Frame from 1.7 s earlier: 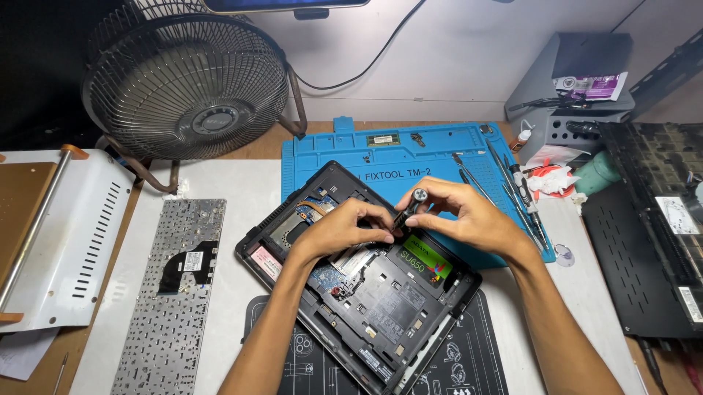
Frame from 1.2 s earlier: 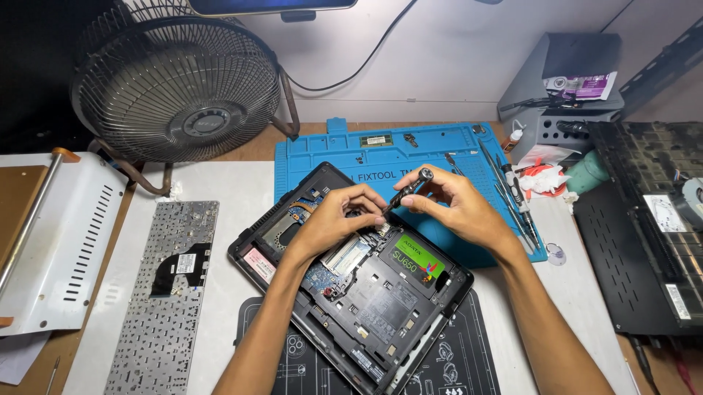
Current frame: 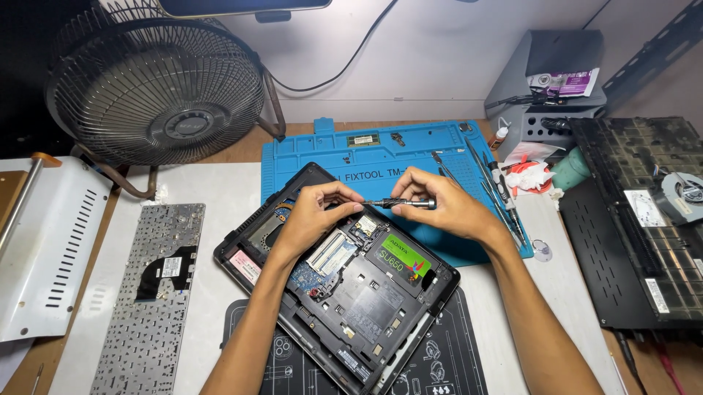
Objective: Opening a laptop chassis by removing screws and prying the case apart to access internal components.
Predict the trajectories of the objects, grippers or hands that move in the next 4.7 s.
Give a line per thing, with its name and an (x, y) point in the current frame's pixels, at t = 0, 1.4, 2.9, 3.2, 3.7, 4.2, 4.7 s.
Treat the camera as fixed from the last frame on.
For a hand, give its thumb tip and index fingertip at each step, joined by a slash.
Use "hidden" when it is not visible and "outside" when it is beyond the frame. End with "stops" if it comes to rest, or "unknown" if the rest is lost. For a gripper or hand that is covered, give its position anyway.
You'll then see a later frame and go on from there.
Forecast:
black and silver precision screwdriver: (402, 203) (401, 205) (411, 198) stops
left hand: (363, 208)/(365, 198) (365, 204)/(366, 195) (348, 166)/(349, 164) (349, 160)/(351, 162) (368, 201)/(370, 203) (381, 236)/(377, 234) (367, 233)/(366, 230)
right hand: (397, 210)/(393, 198) (393, 214)/(384, 205) (404, 207)/(394, 197) (408, 204)/(398, 194) stops

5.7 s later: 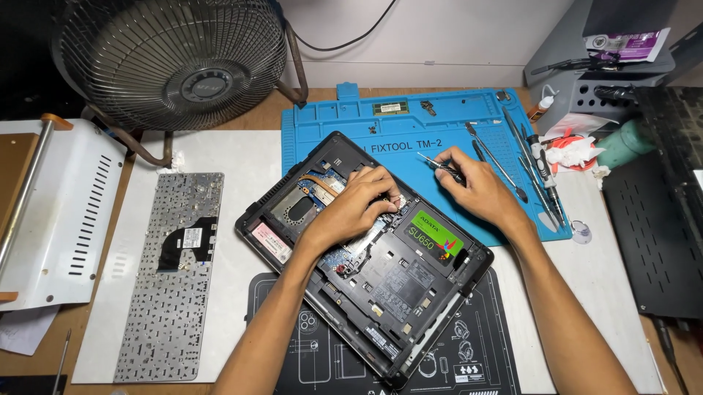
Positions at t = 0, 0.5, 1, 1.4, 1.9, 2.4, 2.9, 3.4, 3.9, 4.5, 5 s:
black and silver precision screwdriver: (446, 169) (446, 170) (447, 169) (447, 168) (447, 170) (448, 169) (447, 171) (463, 145) (458, 153) (449, 162) (445, 174)
left hand: (396, 207)/(392, 209) (390, 201)/(386, 203) (389, 213)/(385, 208) (386, 214)/(384, 208) (382, 211)/(392, 200) (385, 193)/(389, 187) (401, 206)/(404, 194) (403, 208)/(406, 190) (404, 210)/(405, 196) stops
right hand: (442, 179)/(437, 170) (441, 179)/(436, 170) (442, 179)/(437, 170) (442, 179)/(437, 170) (442, 179)/(437, 170) (442, 175)/(436, 165) (440, 174)/(440, 156) (455, 150)/(449, 140) (459, 146)/(447, 146) (448, 171)/(437, 159) (439, 188)/(426, 175)

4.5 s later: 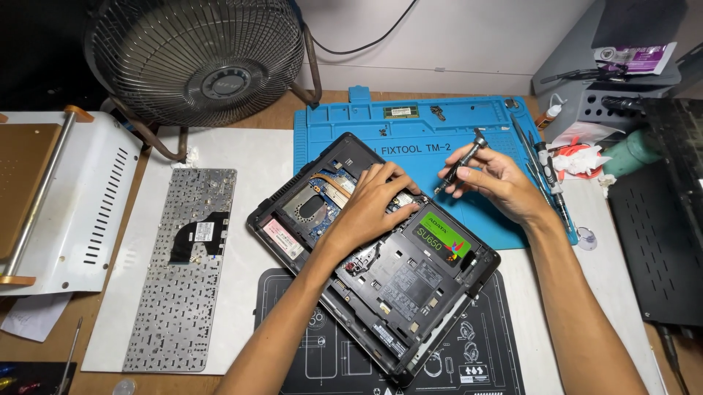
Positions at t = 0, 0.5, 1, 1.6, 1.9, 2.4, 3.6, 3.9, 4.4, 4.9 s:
black and silver precision screwdriver: (460, 165) (457, 175) stops
left hand: (414, 210)/(415, 197) (413, 210)/(415, 197) (414, 210)/(415, 197) (414, 209)/(415, 196) (414, 209)/(415, 197) (419, 211)/(418, 196) (430, 204)/(424, 201) (433, 198)/(428, 196) (430, 207)/(427, 196) (425, 200)/(425, 197)
right hand: (459, 173)/(448, 162) (450, 189)/(438, 176) stops

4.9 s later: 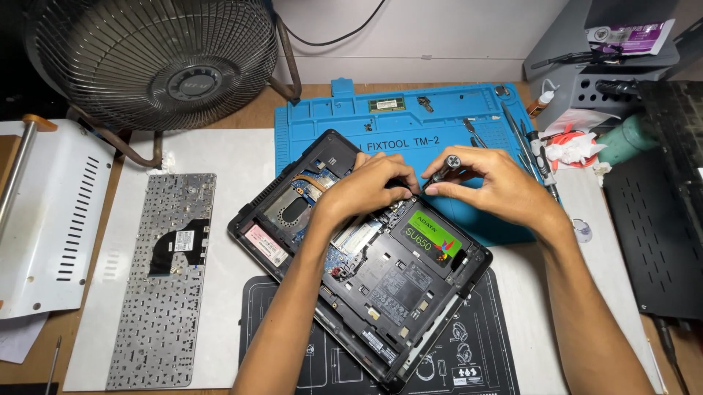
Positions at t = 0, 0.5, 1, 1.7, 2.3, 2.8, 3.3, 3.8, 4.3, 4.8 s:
left hand: (412, 198)/(411, 195) (408, 196)/(411, 194) (407, 195)/(416, 188) (406, 195)/(415, 189) (406, 196)/(417, 189) (407, 196)/(416, 190) (415, 201)/(427, 180) (423, 200)/(422, 187) (426, 200)/(433, 182) (438, 204)/(443, 187)

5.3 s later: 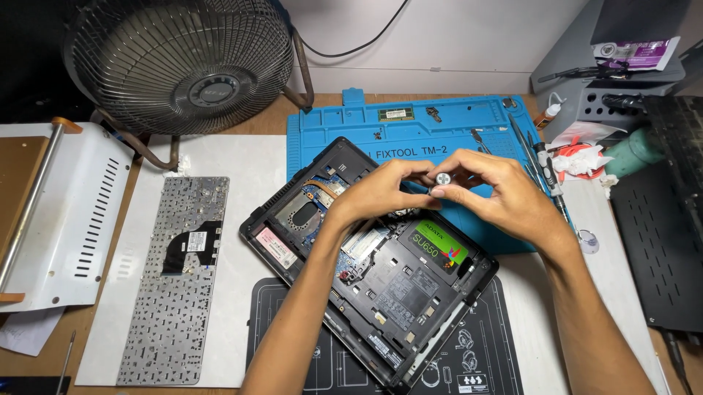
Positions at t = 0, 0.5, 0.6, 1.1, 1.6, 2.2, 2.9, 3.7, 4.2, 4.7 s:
black and silver precision screwdriver: (438, 185) (442, 181) (441, 181) (441, 183) (440, 183) (441, 183) (442, 182) (412, 150) (341, 114) (360, 117)
left hand: (444, 209)/(443, 194) (432, 202)/(435, 191) (432, 201)/(436, 189) (430, 206)/(433, 193) (429, 205)/(432, 193) (424, 201)/(432, 186) (439, 204)/(440, 191) (422, 169)/(426, 152) (355, 129)/(355, 109) (363, 131)/(371, 108)
right hand: (436, 190)/(432, 177) (442, 184)/(438, 171) (440, 186)/(436, 171) (442, 186)/(437, 173) (442, 186)/(437, 172) (440, 186)/(437, 171) (439, 186)/(435, 170) (431, 195)/(425, 188) (389, 138)/(382, 122) (388, 126)/(380, 118)

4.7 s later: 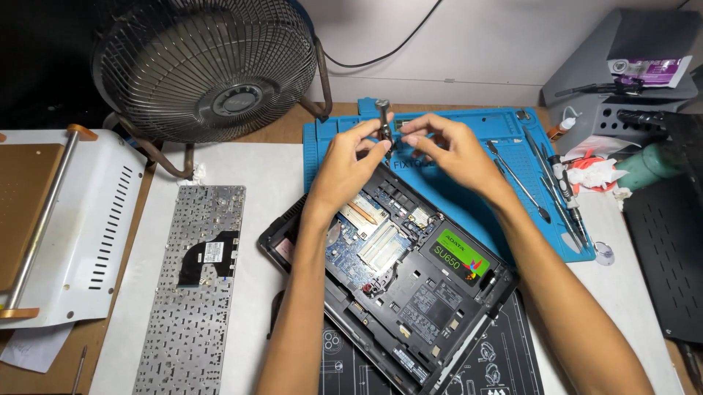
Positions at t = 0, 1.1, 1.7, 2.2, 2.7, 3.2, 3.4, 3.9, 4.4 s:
black and silver precision screwdriver: (386, 128) (478, 184) (542, 233) (555, 254) (544, 256) (537, 254) (535, 258) (537, 253) (537, 253)
left hand: (390, 143)/(397, 120) (382, 171)/(385, 148) (526, 217)/(541, 200) (543, 243)/(593, 237) (536, 244)/(580, 255) (522, 247)/(567, 256) (523, 253)/(570, 262) (522, 249)/(571, 251) (524, 247)/(569, 254)
right hand: (411, 138)/(402, 129) (475, 189)/(469, 172) (530, 239)/(536, 211) (523, 262)/(535, 240) (512, 266)/(527, 255) (514, 270)/(525, 259) (512, 269)/(527, 258) (518, 267)/(530, 250) (516, 268)/(531, 251)

